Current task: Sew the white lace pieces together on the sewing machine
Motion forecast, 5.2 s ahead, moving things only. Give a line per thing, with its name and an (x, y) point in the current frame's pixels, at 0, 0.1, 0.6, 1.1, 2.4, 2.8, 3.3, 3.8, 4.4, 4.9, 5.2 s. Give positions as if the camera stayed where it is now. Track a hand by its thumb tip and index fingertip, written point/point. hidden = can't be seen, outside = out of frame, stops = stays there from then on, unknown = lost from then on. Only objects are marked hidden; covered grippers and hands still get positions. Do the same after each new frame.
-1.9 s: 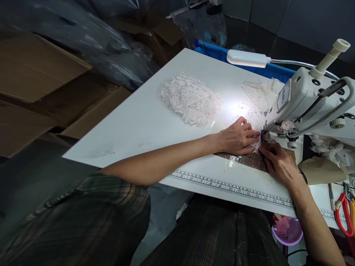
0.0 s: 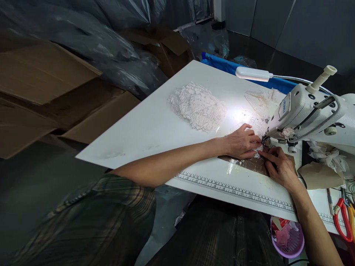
blue-handled thread snips: hidden hidden hidden hidden hidden hidden hidden (283, 158) (268, 145) stops
left hand: (256, 152)/(259, 149) (256, 151)/(259, 149) (257, 154)/(259, 149) (257, 150)/(260, 146) (257, 147)/(256, 149) (258, 147)/(257, 150) (258, 145)/(261, 149) (262, 143)/(264, 135) (260, 142)/(265, 132) stops
right hand: (268, 159)/(257, 152) (267, 159)/(257, 152) (267, 158)/(257, 152) (265, 157)/(258, 149) (263, 160)/(256, 153) (296, 148)/(290, 142) (282, 147)/(282, 146) (279, 157)/(279, 158) (263, 145)/(267, 147) (263, 142)/(265, 144) (262, 139)/(264, 141)

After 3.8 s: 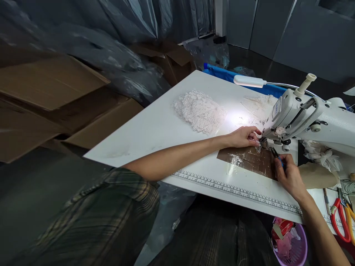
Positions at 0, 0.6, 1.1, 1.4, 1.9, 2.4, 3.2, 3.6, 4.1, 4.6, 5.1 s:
white lace piece: (257, 131) (255, 132) (255, 132) (255, 131) (251, 142) (255, 140) (258, 134) stops
blue-handled thread snips: (279, 159) (265, 147) (264, 146) (263, 146) (279, 146) (297, 147) stops
left hand: (259, 145)/(260, 137) (257, 144)/(262, 135) (259, 144)/(262, 135) (257, 143)/(261, 135) (255, 134)/(256, 136) (256, 138)/(256, 140) (256, 145)/(256, 147) (255, 147)/(254, 149) (257, 148)/(254, 151) (256, 148)/(255, 151) (254, 148)/(251, 153)
right hand: (275, 158)/(276, 159) (260, 147)/(264, 149) (260, 144)/(262, 146) (259, 142)/(261, 144) (277, 162)/(275, 163) (262, 158)/(257, 150) (263, 160)/(255, 151) (263, 161)/(255, 152) (274, 150)/(266, 149) (265, 156)/(257, 151) (268, 153)/(261, 146)

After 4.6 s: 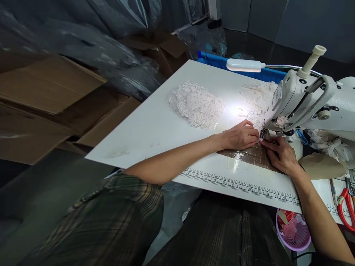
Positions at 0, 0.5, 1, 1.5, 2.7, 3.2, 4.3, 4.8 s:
white lace piece: (257, 124) (256, 124) (257, 123) (257, 122) (256, 117) stops
white lace piece: hidden hidden hidden hidden hidden hidden (200, 109) (247, 148)
left hand: (258, 140)/(256, 143) (256, 141)/(253, 145) (255, 141)/(254, 145) (254, 144)/(255, 145) (254, 142)/(259, 137) (254, 126)/(260, 122) (197, 84)/(198, 102) (241, 143)/(252, 142)
right hand: (268, 148)/(259, 143) (271, 145)/(262, 137) (266, 149)/(258, 143) (266, 149)/(258, 141) (274, 141)/(272, 140) (271, 168)/(265, 169) unknown

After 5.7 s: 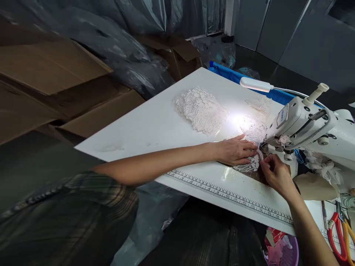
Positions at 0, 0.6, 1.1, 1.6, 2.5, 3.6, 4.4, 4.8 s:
white lace piece: (247, 158) (247, 158) (245, 157) (244, 159) (244, 158) (244, 156) (247, 151) (248, 147)
left hand: (250, 163)/(256, 156) (253, 164)/(255, 158) (252, 162)/(253, 163) (254, 162)/(255, 163) (250, 160)/(252, 162) (251, 159)/(251, 154) (253, 159)/(254, 154) (254, 155)/(257, 154)
right hand: (260, 161)/(263, 163) (259, 161)/(257, 161) (267, 161)/(261, 161) (262, 164)/(254, 156) (264, 164)/(256, 157) (260, 169)/(252, 162) (259, 170)/(252, 161) (259, 169)/(253, 159)

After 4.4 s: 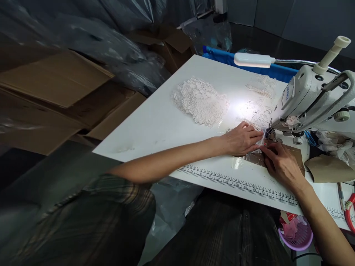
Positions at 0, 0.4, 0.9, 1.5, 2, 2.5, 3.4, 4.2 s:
white lace piece: (252, 138) (254, 134) (255, 134) (256, 131) (257, 132) (257, 128) stops
left hand: (260, 146)/(261, 141) (260, 141)/(263, 140) (260, 141)/(265, 140) (261, 141)/(266, 140) (262, 142)/(265, 140) (260, 142)/(265, 140) (263, 141)/(262, 142) (264, 136)/(264, 136)
right hand: (267, 156)/(259, 148) (267, 155)/(260, 146) (267, 155)/(260, 145) (268, 153)/(261, 145) (269, 153)/(262, 145) (266, 153)/(260, 145) (270, 152)/(262, 145) (269, 149)/(263, 139)

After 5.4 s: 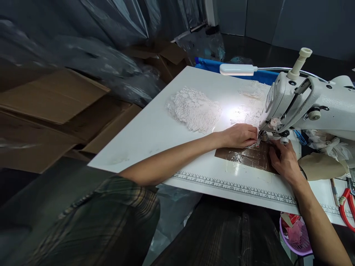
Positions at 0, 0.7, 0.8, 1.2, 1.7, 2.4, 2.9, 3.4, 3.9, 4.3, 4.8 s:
left hand: (255, 140)/(255, 142) (257, 140)/(252, 143) (256, 142)/(253, 144) (253, 144)/(255, 145) (253, 143)/(255, 146) (252, 146)/(253, 146) (253, 147)/(255, 141) (253, 148)/(255, 139) (252, 136)/(253, 128) (243, 142)/(246, 129) (201, 117)/(200, 121)
right hand: (271, 148)/(268, 145) (267, 148)/(260, 142) (265, 149)/(258, 142) (268, 147)/(261, 139) (267, 148)/(259, 141) (263, 151)/(257, 143) (263, 149)/(259, 143) (274, 139)/(272, 143) (271, 148)/(269, 144) (270, 152)/(268, 144) (268, 152)/(266, 146)

